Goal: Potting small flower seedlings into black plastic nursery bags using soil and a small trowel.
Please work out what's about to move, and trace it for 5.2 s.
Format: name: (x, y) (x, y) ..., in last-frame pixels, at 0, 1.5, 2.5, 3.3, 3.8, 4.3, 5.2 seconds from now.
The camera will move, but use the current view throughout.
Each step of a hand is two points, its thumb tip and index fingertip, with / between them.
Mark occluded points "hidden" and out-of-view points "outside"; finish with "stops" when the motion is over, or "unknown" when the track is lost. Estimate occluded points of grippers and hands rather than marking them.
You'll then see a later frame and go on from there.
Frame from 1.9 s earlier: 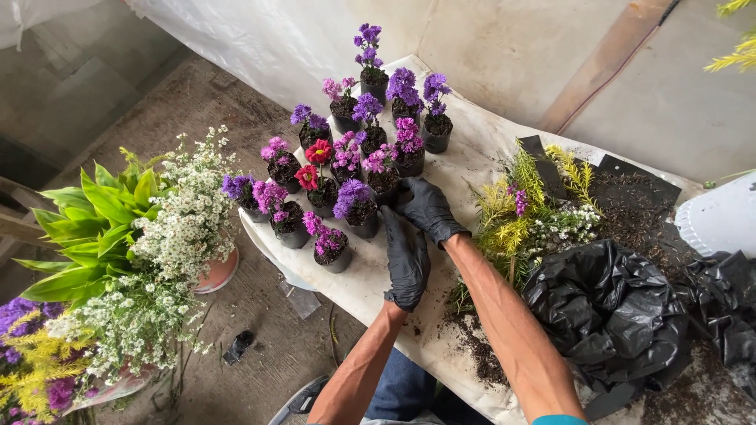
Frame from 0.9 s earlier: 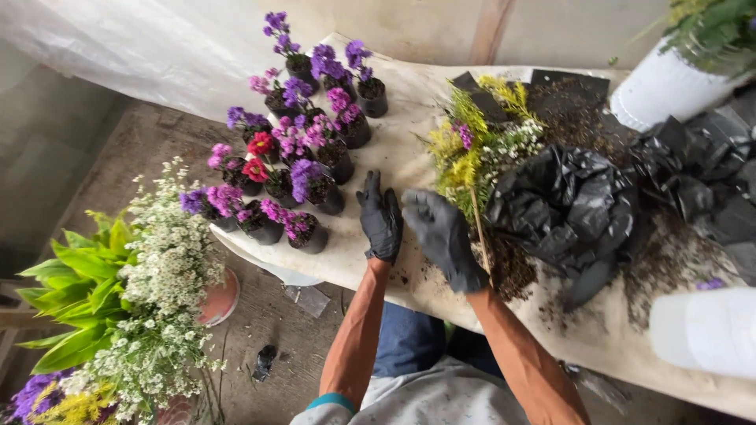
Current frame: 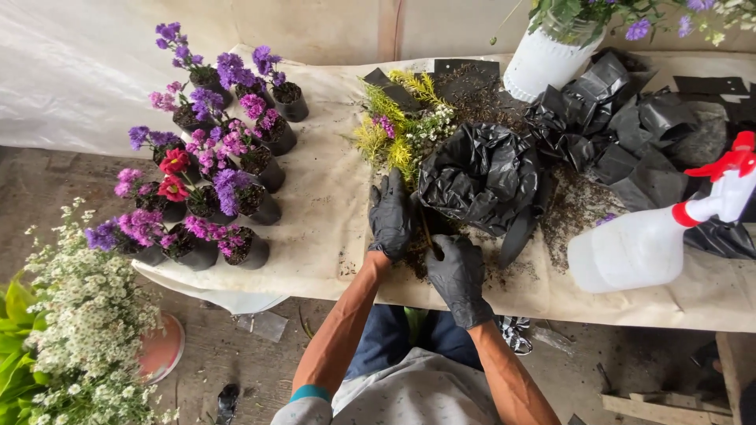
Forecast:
thin wooden stick: (425, 227) (422, 210) (464, 231) (459, 219) (455, 211) (461, 214) (461, 214)
small magenta flower sprig: (384, 125) (381, 85) (533, 112) stops
large crumpled black plastic soil bag: (480, 177) (480, 177) (478, 169) (511, 147) (515, 134) stops
left hand: (418, 196)/(396, 170) (348, 102)/(354, 102) (451, 143)/(448, 153) (450, 136)/(453, 133) (465, 210)/(471, 196) (464, 216)/(472, 203) (450, 200)/(445, 174)
right hand: (429, 247)/(433, 239) (443, 244)/(439, 232) (471, 249)/(470, 233) (503, 219)/(511, 208) (466, 234)/(471, 219) (530, 269)/(547, 254) (541, 93)/(558, 90)

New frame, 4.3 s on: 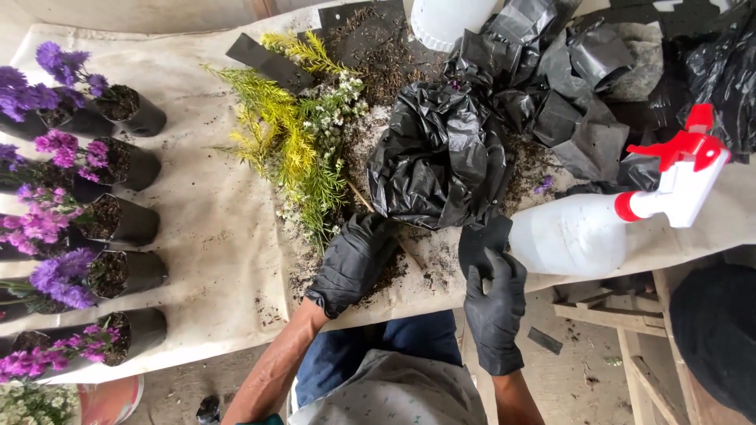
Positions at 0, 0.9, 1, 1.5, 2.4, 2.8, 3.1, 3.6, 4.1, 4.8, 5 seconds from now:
small black plastic nursery bag: hidden (476, 49) (472, 44) (467, 39) (295, 99) (303, 100) (310, 115) (304, 119) (308, 131) (333, 139) (334, 139)
left hand: (391, 237)/(397, 221) (368, 228)/(353, 204) (371, 227)/(359, 205) (358, 222)/(342, 199) (279, 118)/(280, 112) (306, 132)/(285, 114) (330, 149)/(308, 109) (301, 138)/(297, 130) (304, 151)/(288, 127) (326, 162)/(312, 116) (328, 163)/(316, 125)
right hand: (474, 268)/(489, 251) (458, 51)/(477, 42) (455, 41)/(487, 23) (454, 43)/(456, 47) (329, 89)/(323, 84) (323, 109)/(322, 109) (331, 122)/(333, 121) (328, 128)/(331, 122) (311, 141)/(321, 121) (330, 127)/(337, 125) (333, 133)/(338, 127)

